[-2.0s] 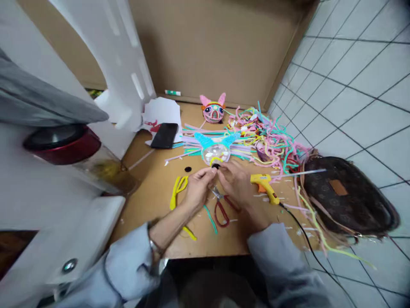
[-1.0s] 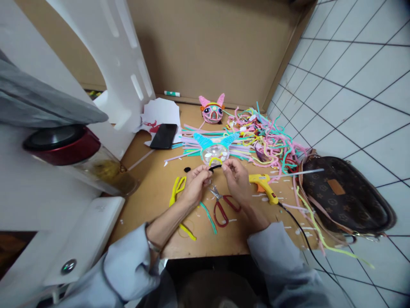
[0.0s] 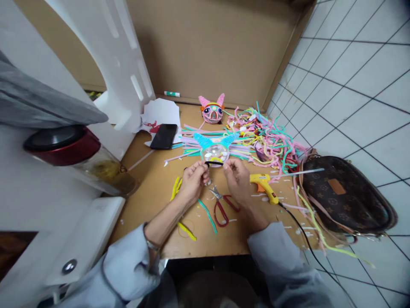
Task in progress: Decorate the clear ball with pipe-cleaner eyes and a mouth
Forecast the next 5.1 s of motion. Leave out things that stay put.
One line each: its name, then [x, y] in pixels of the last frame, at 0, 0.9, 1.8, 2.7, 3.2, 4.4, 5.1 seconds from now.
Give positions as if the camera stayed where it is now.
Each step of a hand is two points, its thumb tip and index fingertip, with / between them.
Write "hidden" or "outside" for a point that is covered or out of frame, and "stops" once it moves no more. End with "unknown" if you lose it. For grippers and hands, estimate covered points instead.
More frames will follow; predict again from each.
short black pipe cleaner: [215, 163] [216, 167] [216, 166] [215, 168] [215, 168] [218, 170] [217, 174]
left hand: [210, 167]/[205, 168] [217, 169]/[212, 172] [220, 170]/[215, 173] [220, 172]/[215, 174] [214, 169]/[212, 171] [224, 176]/[215, 179] [220, 173]/[215, 178]
right hand: [227, 165]/[226, 169] [217, 169]/[218, 171] [218, 166]/[221, 169] [218, 168]/[218, 171] [219, 169]/[219, 172] [218, 170]/[220, 172] [217, 174]/[219, 175]

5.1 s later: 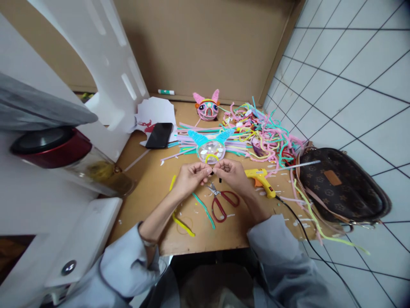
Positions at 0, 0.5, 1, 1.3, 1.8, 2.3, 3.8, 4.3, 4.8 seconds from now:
right hand: [213, 170]/[215, 172] [211, 171]/[207, 167] [213, 168]/[209, 167] [214, 168]/[209, 166] [214, 169]/[210, 168] [212, 167]/[215, 170] [211, 165]/[214, 169] [212, 165]/[214, 169] [215, 171]/[217, 173]

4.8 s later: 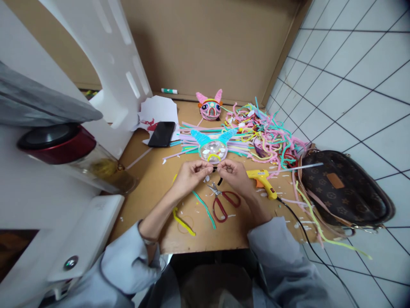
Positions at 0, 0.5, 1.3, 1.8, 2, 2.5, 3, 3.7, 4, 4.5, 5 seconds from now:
right hand: [217, 170]/[219, 173] [215, 167]/[215, 166] [214, 167]/[216, 168] [216, 168]/[219, 168] [216, 170]/[215, 168] [212, 171]/[211, 166] [213, 169]/[213, 167] [212, 170]/[209, 168] [213, 168]/[210, 163] [215, 167]/[211, 167] [214, 170]/[211, 169]

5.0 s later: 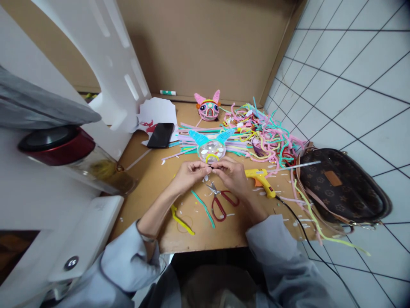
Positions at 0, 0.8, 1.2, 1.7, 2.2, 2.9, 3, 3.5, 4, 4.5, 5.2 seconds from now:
left hand: [214, 170]/[210, 173] [213, 165]/[209, 169] [215, 167]/[210, 171] [211, 163]/[205, 174] [213, 167]/[210, 172] [214, 164]/[211, 170] [213, 165]/[211, 170] [210, 162]/[207, 172] [211, 164]/[209, 171] [210, 165]/[209, 168] [210, 162]/[205, 175]

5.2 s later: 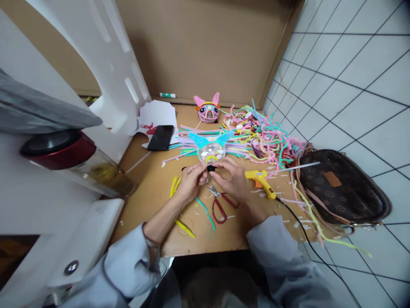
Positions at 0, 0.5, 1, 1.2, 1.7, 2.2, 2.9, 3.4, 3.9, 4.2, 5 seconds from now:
left hand: [210, 164]/[205, 177] [212, 167]/[208, 171] [212, 167]/[207, 171] [212, 167]/[207, 173] [212, 167]/[211, 169] [213, 169]/[212, 169] [214, 168]/[210, 175] [212, 166]/[208, 174] [212, 166]/[211, 172] stops

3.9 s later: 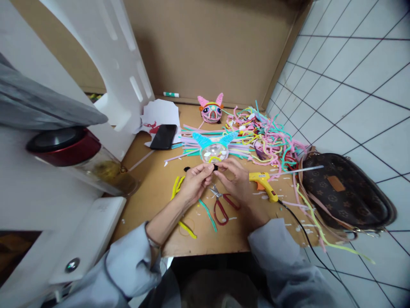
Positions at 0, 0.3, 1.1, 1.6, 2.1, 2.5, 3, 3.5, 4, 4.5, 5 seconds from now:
short black pipe cleaner: [215, 167] [216, 168] [214, 170] [213, 167] [213, 168] [213, 170] [216, 170] [219, 171] [213, 168] [214, 168] [205, 162]
yellow hot glue gun: [263, 181] [263, 181] [263, 181] [263, 181] [263, 181] [263, 181] [263, 181] [263, 181] [263, 181] [258, 179] [243, 146]
left hand: [216, 167]/[214, 173] [218, 169]/[215, 172] [217, 169]/[212, 171] [216, 168]/[212, 170] [214, 168]/[211, 171] [214, 167]/[210, 171] [217, 167]/[212, 174] [219, 171]/[217, 177] [216, 170]/[211, 174] [217, 170]/[212, 170] [208, 161]/[205, 165]
right hand: [217, 172]/[214, 168] [217, 172]/[213, 168] [215, 172]/[208, 168] [216, 172]/[211, 167] [216, 172]/[211, 169] [213, 175]/[210, 165] [214, 173]/[211, 168] [217, 174]/[215, 169] [229, 181]/[228, 177] [258, 185]/[265, 185] [235, 153]/[245, 149]

